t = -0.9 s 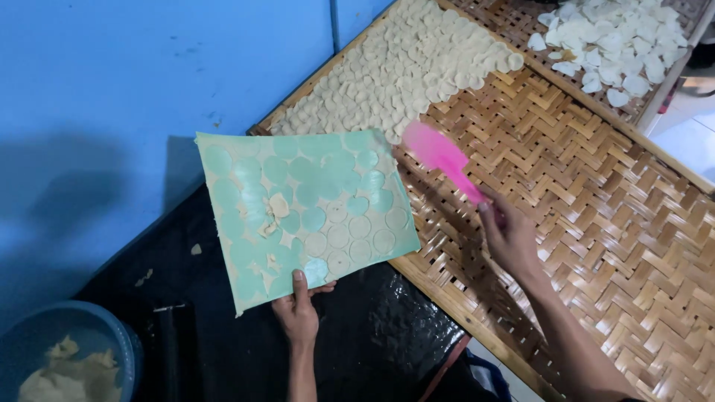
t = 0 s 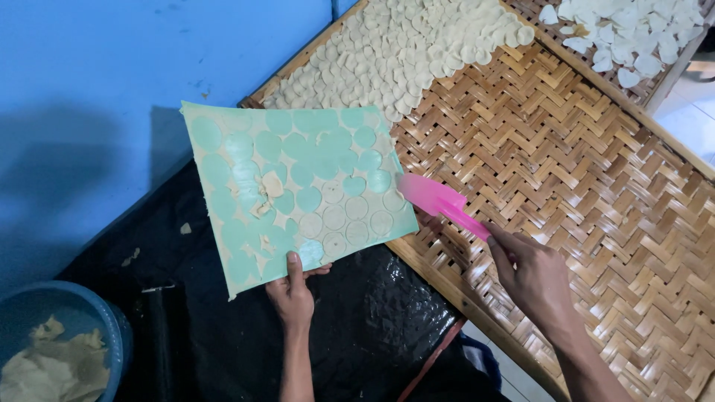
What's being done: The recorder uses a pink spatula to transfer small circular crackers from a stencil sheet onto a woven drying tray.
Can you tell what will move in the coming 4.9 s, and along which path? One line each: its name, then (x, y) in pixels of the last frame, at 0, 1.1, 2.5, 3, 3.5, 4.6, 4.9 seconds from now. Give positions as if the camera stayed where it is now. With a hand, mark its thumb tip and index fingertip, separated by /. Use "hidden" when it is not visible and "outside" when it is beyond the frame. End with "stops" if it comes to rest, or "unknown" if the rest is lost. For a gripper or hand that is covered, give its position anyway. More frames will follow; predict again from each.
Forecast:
pink spatula: (449, 208) (452, 202) (357, 157) (376, 134) (438, 102) outside outside
small round dough cracker: (393, 201) (392, 198) hidden (400, 181) (471, 134) (507, 57) (516, 38)
right hand: (492, 245)/(486, 229) (493, 231)/(484, 233) (398, 195)/(399, 190) (406, 176)/(409, 174) (482, 121)/(483, 115) (534, 28)/(533, 22) (536, 29)/(533, 30)

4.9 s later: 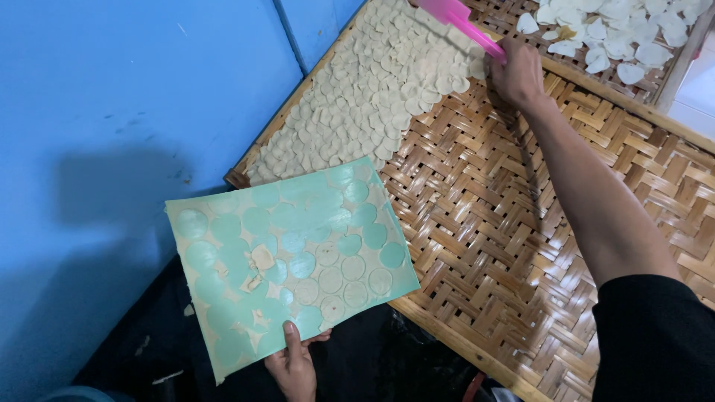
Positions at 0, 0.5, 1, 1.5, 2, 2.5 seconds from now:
pink spatula: (460, 21) (471, 32) (437, 261) (442, 292) (440, 285) (448, 276)
small round dough cracker: (380, 281) (377, 277) (382, 277) (377, 283) (379, 279) (390, 263)
right hand: (497, 55)/(494, 56) (487, 71)/(492, 76) (487, 303)/(474, 270) (492, 339)/(479, 305) (492, 317)/(481, 295) (498, 304)/(481, 292)

